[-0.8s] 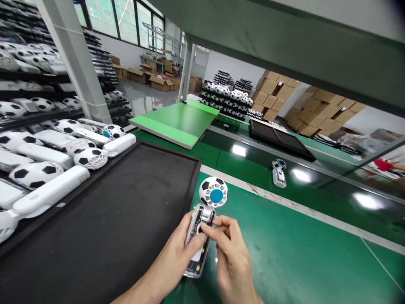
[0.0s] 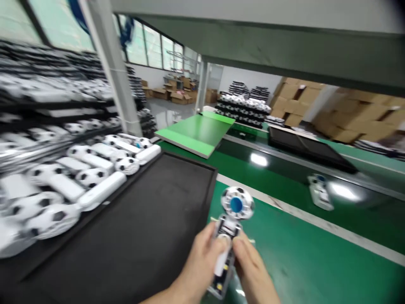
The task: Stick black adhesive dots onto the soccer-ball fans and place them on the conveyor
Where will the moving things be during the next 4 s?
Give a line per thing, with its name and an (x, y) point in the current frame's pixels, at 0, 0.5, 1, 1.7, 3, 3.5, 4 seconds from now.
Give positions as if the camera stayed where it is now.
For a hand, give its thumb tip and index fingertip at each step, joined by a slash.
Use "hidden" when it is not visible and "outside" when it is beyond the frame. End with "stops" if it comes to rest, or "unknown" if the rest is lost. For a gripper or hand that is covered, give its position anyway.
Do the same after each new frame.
soccer-ball handheld fan: (228, 236) (264, 204) (286, 184) stops
soccer-ball handheld fan: (82, 205) (100, 194) (195, 217) (194, 215) (209, 224) (207, 223) (204, 222)
black adhesive dot: hidden hidden outside hidden (206, 236) (206, 236) hidden
left hand: (231, 236)/(234, 233) (107, 187)/(99, 199) (178, 220)/(183, 220) (190, 232)/(181, 216) (207, 249)/(208, 219) (210, 236)/(208, 217) (206, 225)/(207, 218)

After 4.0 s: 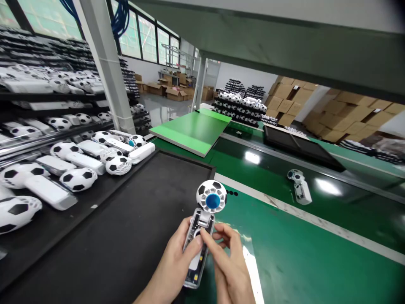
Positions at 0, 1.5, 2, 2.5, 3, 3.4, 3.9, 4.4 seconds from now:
soccer-ball handheld fan: (203, 228) (287, 182) stops
soccer-ball handheld fan: (132, 158) (160, 201) (174, 203) (184, 213) (196, 217) (195, 218) stops
black adhesive dot: hidden outside (225, 303) (209, 263) (195, 226) (192, 225) (192, 225) hidden
left hand: (204, 230)/(204, 221) (158, 196)/(165, 196) (184, 221)/(173, 193) (189, 227)/(185, 205) (195, 230)/(193, 206) (192, 231)/(192, 205) (193, 231)/(193, 207) (194, 225)/(194, 210)
right hand: (211, 245)/(205, 224) outside outside (234, 263)/(235, 270) (203, 223)/(197, 231) (202, 223)/(193, 230) (200, 226)/(191, 231) (205, 241)/(188, 224)

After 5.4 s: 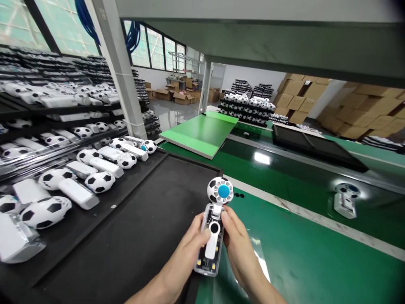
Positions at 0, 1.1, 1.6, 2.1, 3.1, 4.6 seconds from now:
soccer-ball handheld fan: (214, 225) (327, 196) stops
soccer-ball handheld fan: (140, 144) hidden hidden (197, 205) (221, 232) (220, 234)
black adhesive dot: hidden outside outside outside (224, 241) hidden
right hand: (220, 210)/(212, 206) (290, 243)/(280, 242) outside outside (229, 237)/(222, 247) (230, 261)/(228, 230)

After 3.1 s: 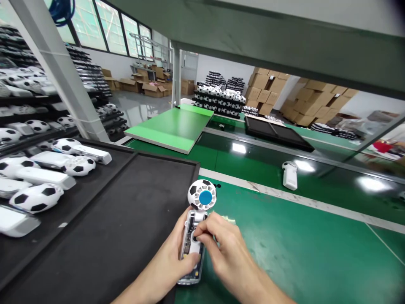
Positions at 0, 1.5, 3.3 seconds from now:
soccer-ball handheld fan: (196, 228) (192, 230) (259, 174)
left hand: (201, 249)/(194, 206) (196, 233)/(198, 213) unknown
right hand: (203, 231)/(195, 243) (205, 253)/(202, 224) outside

